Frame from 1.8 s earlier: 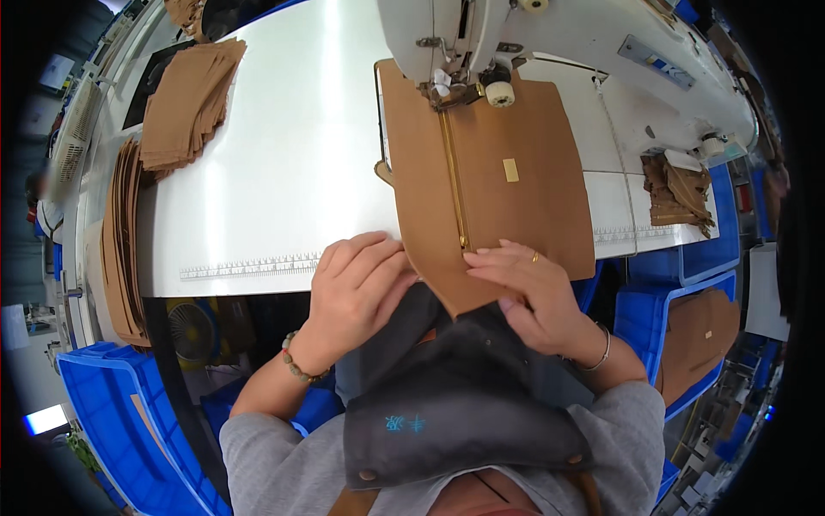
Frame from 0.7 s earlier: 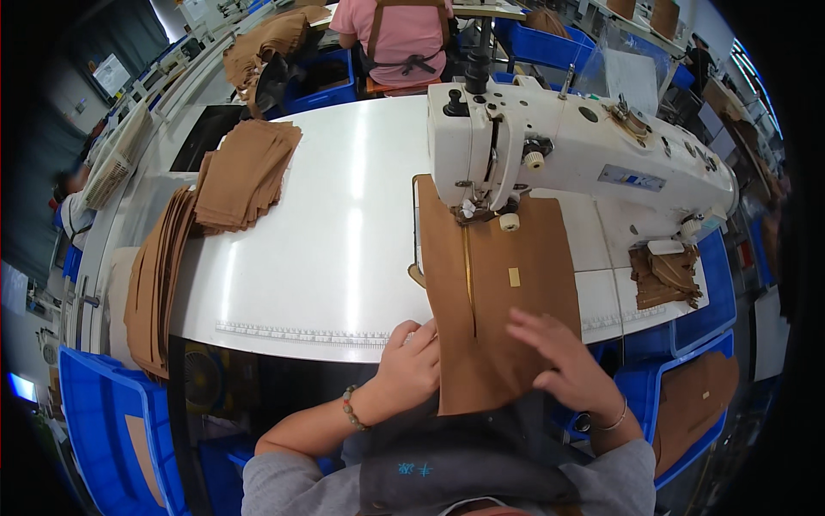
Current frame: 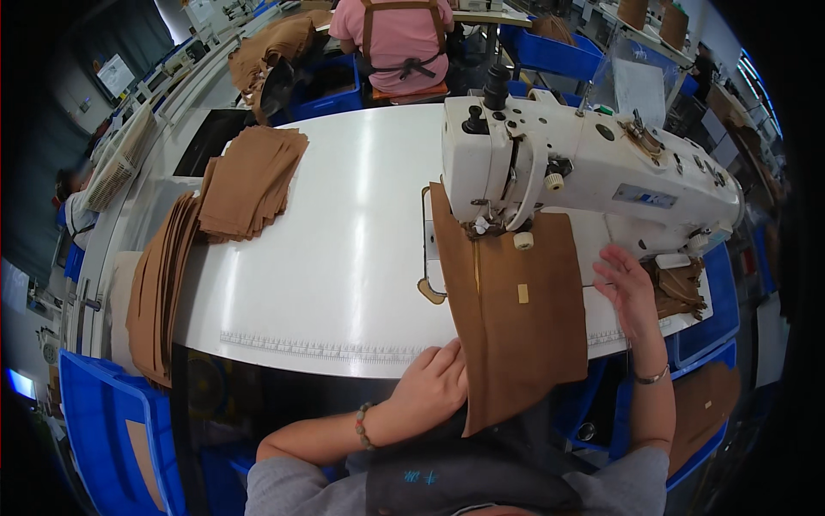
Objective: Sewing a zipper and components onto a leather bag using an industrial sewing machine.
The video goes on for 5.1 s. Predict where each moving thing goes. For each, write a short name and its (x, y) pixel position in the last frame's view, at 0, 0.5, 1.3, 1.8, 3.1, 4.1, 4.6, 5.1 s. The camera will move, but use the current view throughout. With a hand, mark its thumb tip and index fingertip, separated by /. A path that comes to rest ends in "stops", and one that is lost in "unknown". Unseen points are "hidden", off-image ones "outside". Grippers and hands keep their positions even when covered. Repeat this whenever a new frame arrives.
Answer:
left hand: (458, 382)/(472, 352) (452, 377)/(464, 355) (457, 373)/(464, 353) (465, 383)/(478, 354) (464, 382)/(473, 354) (457, 391)/(473, 359) (457, 398)/(472, 370) (427, 385)/(436, 364)
right hand: (613, 268)/(604, 247) (596, 321)/(581, 331) (546, 283)/(528, 271) (554, 283)/(538, 272) (519, 351)/(514, 320) (531, 266)/(525, 238) (551, 331)/(550, 310) (476, 387)/(476, 355)

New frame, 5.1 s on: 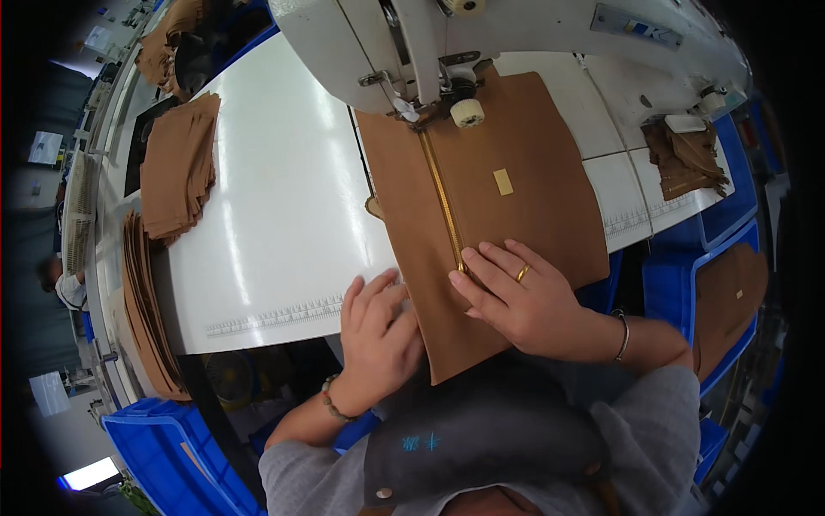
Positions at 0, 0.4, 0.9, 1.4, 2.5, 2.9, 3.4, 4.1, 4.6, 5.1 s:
brown leather panel with gold zipper: (480, 200) (481, 197) (472, 197) (469, 197) (463, 160) (457, 144) (459, 146) (463, 146) stops
left hand: (418, 320)/(420, 295) (442, 265)/(429, 202) (445, 266)/(431, 191) (447, 259)/(428, 173) (444, 241)/(418, 162) (437, 209)/(413, 141) (444, 249)/(431, 193) (453, 249)/(431, 184) (455, 251)/(437, 190) (457, 249)/(438, 193)
right hand: (475, 311)/(463, 274) (481, 314)/(469, 275) (477, 269)/(456, 198) (481, 276)/(459, 198) (470, 253)/(448, 171) (460, 226)/(440, 148) (470, 232)/(449, 183) (461, 238)/(445, 179) stops

